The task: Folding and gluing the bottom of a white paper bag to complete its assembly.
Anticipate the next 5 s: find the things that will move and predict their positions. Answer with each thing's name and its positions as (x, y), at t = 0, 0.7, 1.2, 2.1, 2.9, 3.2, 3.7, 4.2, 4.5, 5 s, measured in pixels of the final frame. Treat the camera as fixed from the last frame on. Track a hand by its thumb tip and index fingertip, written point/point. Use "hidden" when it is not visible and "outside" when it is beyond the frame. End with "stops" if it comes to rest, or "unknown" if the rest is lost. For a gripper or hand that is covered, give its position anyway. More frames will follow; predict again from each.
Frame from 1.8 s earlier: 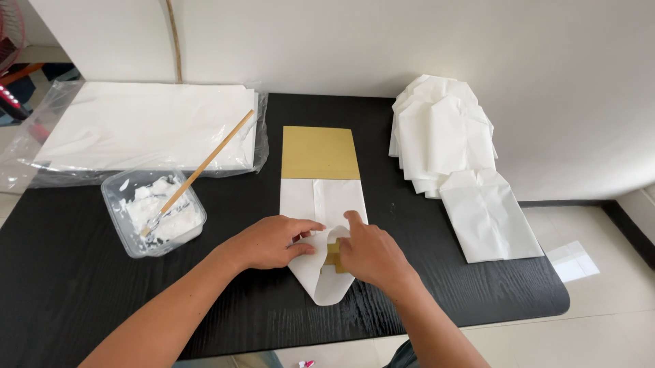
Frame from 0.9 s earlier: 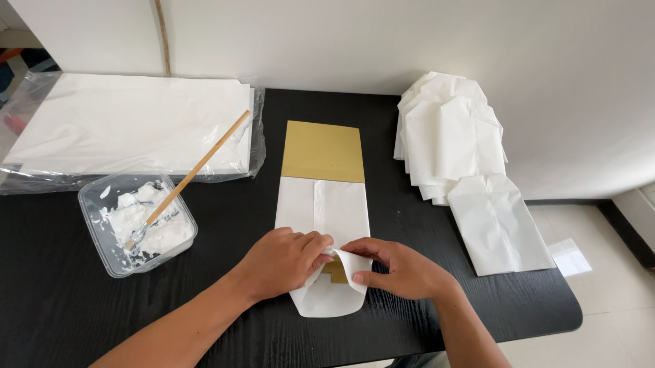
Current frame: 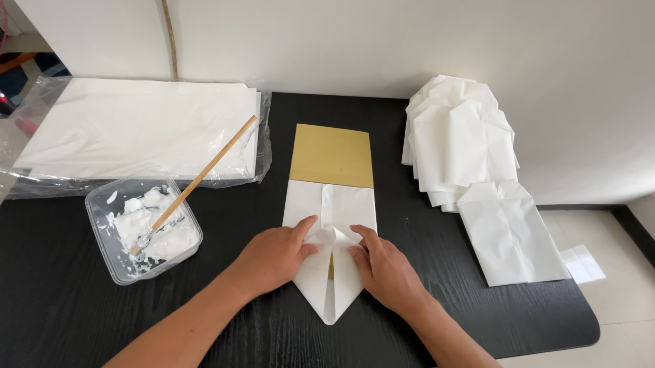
left hand: (316, 249)/(313, 219) (318, 237)/(319, 236) (318, 240)/(327, 221) (314, 265)/(333, 238) (350, 315)/(327, 235) (321, 254)/(316, 209) (315, 242)/(314, 194) (308, 253)/(328, 218) (312, 256)/(331, 222) (307, 246)/(314, 206)
right hand: (353, 251)/(353, 231) (343, 233)/(354, 224) (339, 215)/(360, 227) (332, 215)/(360, 222) (336, 209)/(354, 228) (348, 237)/(359, 240) (356, 245)/(352, 240) (349, 245)/(350, 242) (347, 244)/(350, 240) (352, 246)/(349, 240)

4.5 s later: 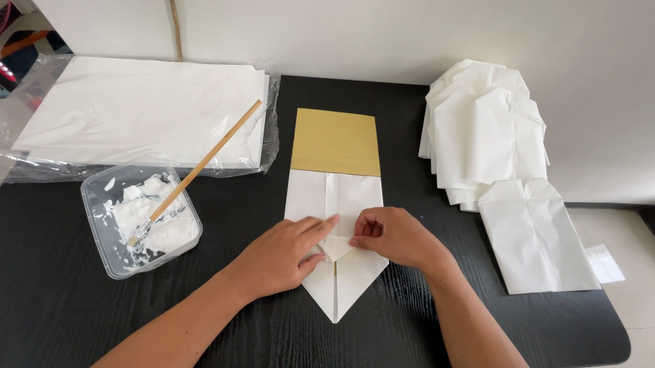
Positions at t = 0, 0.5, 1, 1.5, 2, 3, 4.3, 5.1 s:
white paper bag with tan cardboard insert: (335, 211) (334, 213) (327, 217) stops
left hand: (315, 257)/(337, 221) (310, 245)/(319, 203) (309, 257)/(335, 228) (318, 259)/(336, 228) (322, 253)/(345, 225) (327, 284)/(347, 235) (312, 258)/(320, 221) (315, 260)/(313, 229)
right hand: (353, 245)/(356, 240) (358, 247)/(355, 240) (358, 252)/(353, 246) (347, 263)/(338, 256) (344, 257)/(339, 256) (346, 285)/(337, 268) (360, 254)/(360, 243) (356, 240)/(358, 243)

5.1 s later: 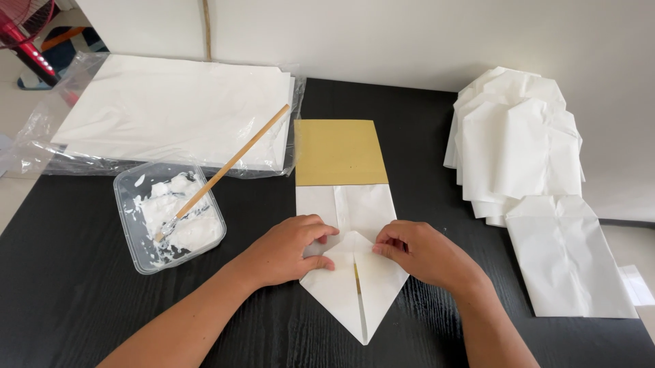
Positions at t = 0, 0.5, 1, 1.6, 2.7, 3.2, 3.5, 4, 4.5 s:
long wooden glue brush: (223, 171) (223, 171) (218, 173) (183, 155) (421, 167) (495, 201) (479, 211) (461, 213) (457, 217)
left hand: (335, 267)/(333, 235) (341, 246)/(341, 228) (335, 246)/(329, 231) (331, 237)/(316, 245) (343, 254)/(321, 239) (332, 247)/(326, 236) (327, 252)/(329, 235) stops
right hand: (377, 250)/(379, 252) (375, 242)/(381, 232) (233, 142)/(248, 155) (181, 157)/(185, 157) (472, 143)/(453, 149) (526, 180)/(518, 186) (476, 201)/(476, 205) (455, 206)/(461, 208) (448, 210)/(456, 210)

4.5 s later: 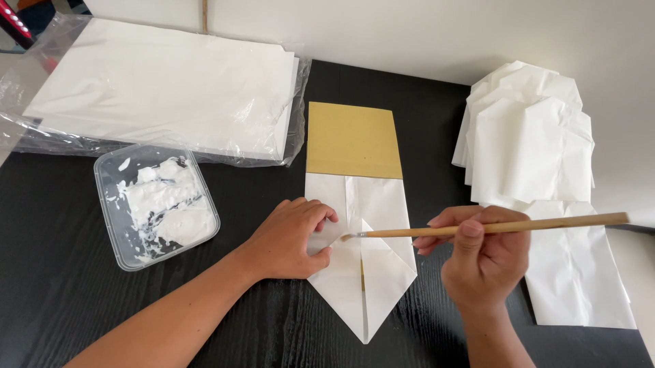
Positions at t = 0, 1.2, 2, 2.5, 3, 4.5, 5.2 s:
long wooden glue brush: (481, 228) (489, 228) (489, 239) (489, 243) (497, 240) (505, 229) (501, 235)
left hand: (327, 252)/(333, 228) (329, 252)/(334, 228) (331, 252)/(343, 234) (331, 252)/(343, 235) (332, 253)/(350, 230) (333, 254)/(355, 225) (336, 255)/(350, 227)
right hand: (472, 220)/(478, 219) (480, 220)/(480, 218) (481, 235)/(480, 232) (477, 238)/(480, 235) (482, 232)/(486, 230) (491, 218)/(493, 221) (484, 223)/(490, 226)

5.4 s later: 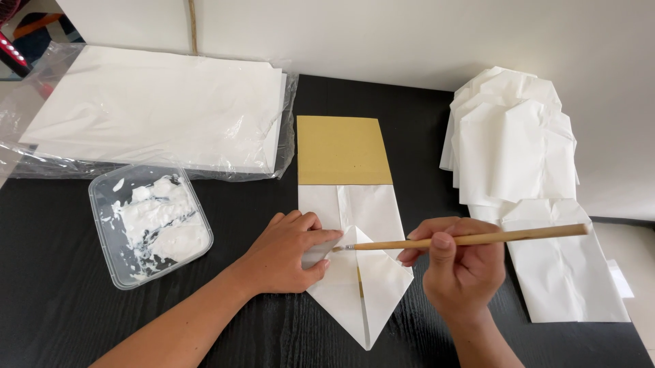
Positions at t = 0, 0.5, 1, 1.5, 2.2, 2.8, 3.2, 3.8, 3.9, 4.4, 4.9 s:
white paper bag with tan cardboard insert: (349, 227) (349, 227) (349, 227) (349, 227) (349, 227) (349, 226) (353, 228) (321, 231) (326, 230) (355, 225) (353, 236)
long wooden glue brush: (457, 240) (451, 240) (454, 244) (464, 247) (492, 217) (489, 216) (485, 211) (188, 218) (188, 206) (242, 171) (468, 184)
left hand: (328, 262)/(341, 236) (328, 263)/(341, 237) (328, 263)/(341, 237) (328, 264)/(341, 238) (324, 264)/(338, 242) (328, 263)/(342, 239) (330, 259)/(345, 238) (201, 217)/(203, 211) (212, 214)/(215, 209) (329, 261)/(329, 248) (323, 267)/(340, 239)
right hand: (444, 234)/(448, 235) (437, 234)/(441, 236) (439, 239)/(442, 238) (445, 240)/(437, 248) (493, 209)/(491, 210) (484, 199)/(488, 215) (531, 202)/(527, 205) (173, 205)/(186, 197) (172, 205)/(179, 195) (226, 171)/(239, 162) (502, 164)/(497, 164)

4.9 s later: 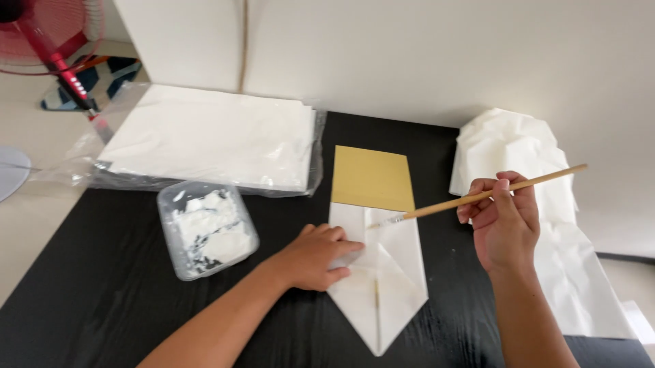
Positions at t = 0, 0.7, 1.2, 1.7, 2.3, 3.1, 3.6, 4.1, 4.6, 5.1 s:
long wooden glue brush: (475, 197) (501, 217) (491, 218) (497, 218) (492, 218) (495, 220) (500, 222) (494, 225) (495, 227) (502, 227)
left hand: (349, 271)/(363, 248) (358, 270)/(357, 239) (371, 268)/(372, 249) stops
right hand: (503, 180)/(499, 180) (506, 205)/(513, 205) (491, 208)/(499, 209) (500, 209)/(505, 210) (490, 210)/(497, 210) (488, 213)/(494, 214) (489, 217)/(492, 216) (483, 222)/(484, 220) (485, 225)/(484, 221) (489, 227)/(488, 221)

